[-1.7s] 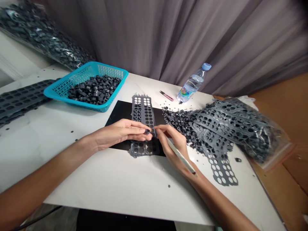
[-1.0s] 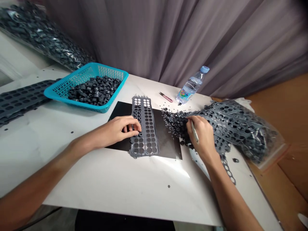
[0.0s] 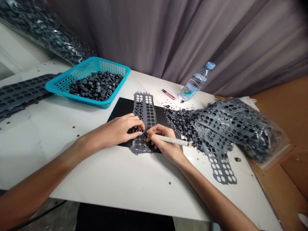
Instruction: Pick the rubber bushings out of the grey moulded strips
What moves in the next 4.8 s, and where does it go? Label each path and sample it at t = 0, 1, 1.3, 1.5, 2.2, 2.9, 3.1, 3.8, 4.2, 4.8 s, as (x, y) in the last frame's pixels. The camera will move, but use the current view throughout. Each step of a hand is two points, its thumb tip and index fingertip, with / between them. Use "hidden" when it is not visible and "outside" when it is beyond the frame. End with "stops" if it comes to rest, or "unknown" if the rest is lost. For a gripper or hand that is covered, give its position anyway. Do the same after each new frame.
white pen-shaped craft knife: (170, 140) (169, 143) (172, 142) (179, 138) (179, 139) (174, 142) (168, 141) (163, 140) (164, 141) (173, 137)
black rubber bushing: (143, 132) (139, 116) (138, 111) (142, 117) (148, 126) hidden hidden hidden hidden hidden
black rubber bushing: hidden hidden hidden hidden hidden hidden hidden (140, 133) (140, 128) (141, 119)
left hand: (143, 132)/(144, 132) (145, 133)/(145, 136) (138, 108)/(138, 110) (141, 115)/(144, 113) (147, 123)/(153, 124) (98, 81)/(99, 72) (112, 88)/(108, 75) (138, 133)/(141, 134) (136, 109)/(135, 111) (140, 116)/(144, 117)
right hand: (150, 134)/(149, 134) (149, 136)/(148, 138) (151, 135)/(150, 135) (157, 127)/(155, 129) (156, 126)/(156, 130) (152, 133)/(151, 135) (147, 134)/(146, 136) (144, 134)/(144, 136) (145, 136)/(144, 137) (150, 126)/(151, 129)

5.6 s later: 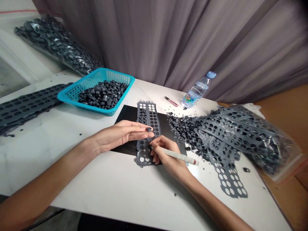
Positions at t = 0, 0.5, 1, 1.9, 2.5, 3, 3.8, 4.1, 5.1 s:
white pen-shaped craft knife: (177, 155) (179, 156) (185, 156) (185, 166) (159, 156) stops
pink thread snips: (171, 101) (171, 101) (171, 101) (171, 101) (171, 101) (168, 99) (173, 94) (174, 113) (175, 135)
black rubber bushing: (149, 130) (152, 133) (153, 136) (155, 137) (155, 131) (157, 130) (152, 122) (151, 124) (160, 131)
left hand: (146, 128)/(151, 128) (151, 134)/(155, 132) (153, 138)/(156, 135) (157, 141)/(156, 136) (157, 135)/(155, 130) (158, 134)/(157, 128) (151, 123)/(150, 122) (152, 127)/(149, 123) (160, 132)/(156, 129)
right hand: (153, 144)/(152, 147) (153, 148)/(153, 150) (158, 139)/(158, 144) (160, 141)/(159, 140) (167, 144)/(156, 129) (169, 101)/(172, 99) (180, 97)/(177, 97) (179, 111)/(177, 115) (177, 141)/(170, 131)

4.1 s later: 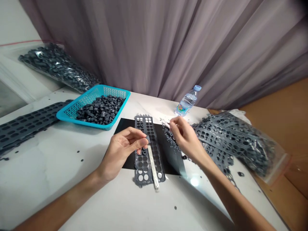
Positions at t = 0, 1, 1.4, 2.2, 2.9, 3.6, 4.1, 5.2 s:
pink thread snips: (167, 125) (171, 148) (169, 149) (168, 149) (168, 150) (166, 150) (170, 149) (169, 141)
black rubber bushing: (147, 139) (155, 144) (157, 144) (157, 147) stops
left hand: (148, 141)/(145, 137) (156, 146)/(152, 142) (156, 146)/(153, 142) (156, 149)/(153, 144) (156, 150)/(154, 145) stops
right hand: (171, 123)/(170, 127) (172, 153)/(164, 144) (171, 155)/(163, 144) (171, 156)/(165, 145) (172, 155)/(164, 145) (172, 157)/(165, 146) (174, 156)/(169, 145) (175, 147)/(168, 138)

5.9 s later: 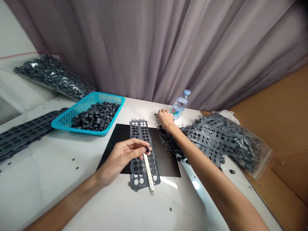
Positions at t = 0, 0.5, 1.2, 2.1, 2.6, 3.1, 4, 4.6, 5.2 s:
white pen-shaped craft knife: (149, 173) (149, 173) (152, 170) (164, 160) (171, 162) (166, 172) (164, 171) (172, 162) (171, 167)
black rubber bushing: hidden hidden hidden hidden hidden (143, 161) (142, 154) (141, 150) (144, 153)
left hand: (147, 148)/(150, 146) (97, 116)/(100, 110) (120, 128)/(122, 126) (143, 161)/(147, 156) (141, 159)/(144, 156) (140, 160)/(144, 158) (142, 160)/(144, 162) (141, 147)/(145, 146) (143, 151)/(148, 151)
right hand: (157, 115)/(160, 114) (157, 116)/(160, 115) (150, 169)/(146, 149) (161, 160)/(163, 157) (152, 156)/(154, 158) (149, 163)/(148, 164) (149, 163)/(147, 164) (156, 150)/(156, 152) (156, 150)/(154, 152)

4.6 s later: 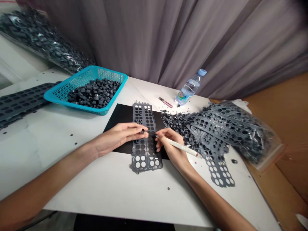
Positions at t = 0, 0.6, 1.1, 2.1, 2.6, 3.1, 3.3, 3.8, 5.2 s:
white pen-shaped craft knife: (179, 146) (178, 151) (184, 147) (165, 151) (164, 153) (163, 153) (169, 151) (177, 150) (159, 155)
black rubber bushing: hidden hidden hidden (140, 140) (141, 143) (138, 129) (137, 124) (141, 131) (144, 133)
left hand: (143, 128)/(147, 128) (145, 132)/(151, 133) (145, 132)/(146, 131) (139, 139)/(141, 142) (140, 142)/(143, 142) (133, 117)/(131, 118) (135, 122)/(136, 122) (139, 128)/(146, 127) (144, 136)/(150, 130)
right hand: (159, 133)/(158, 135) (159, 133)/(157, 135) (170, 128)/(165, 127) (147, 145)/(145, 145) (145, 146)/(145, 146) (145, 146)/(145, 148) (147, 142)/(147, 143) (157, 133)/(157, 136) (157, 141)/(146, 132)

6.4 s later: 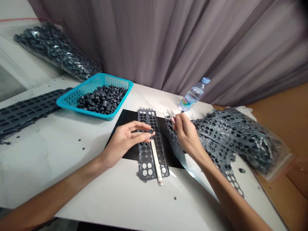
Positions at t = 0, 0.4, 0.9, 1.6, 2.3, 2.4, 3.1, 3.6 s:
pink thread snips: (172, 118) (162, 135) (161, 137) (161, 138) (161, 138) (162, 138) (172, 135) (178, 111)
black rubber bushing: (151, 132) (151, 131) (154, 134) stops
left hand: (151, 134)/(150, 128) (151, 134)/(148, 130) (153, 140)/(150, 133) (154, 141)/(150, 134) (155, 142)/(151, 134) (154, 142)/(152, 134) (160, 146)/(157, 141) (154, 136)/(150, 132)
right hand: (177, 117)/(174, 123) (166, 140)/(159, 134) (167, 142)/(159, 132) (166, 144)/(159, 132) (168, 144)/(160, 132) (167, 143)/(160, 132) (159, 140)/(160, 128) (178, 114)/(177, 111)

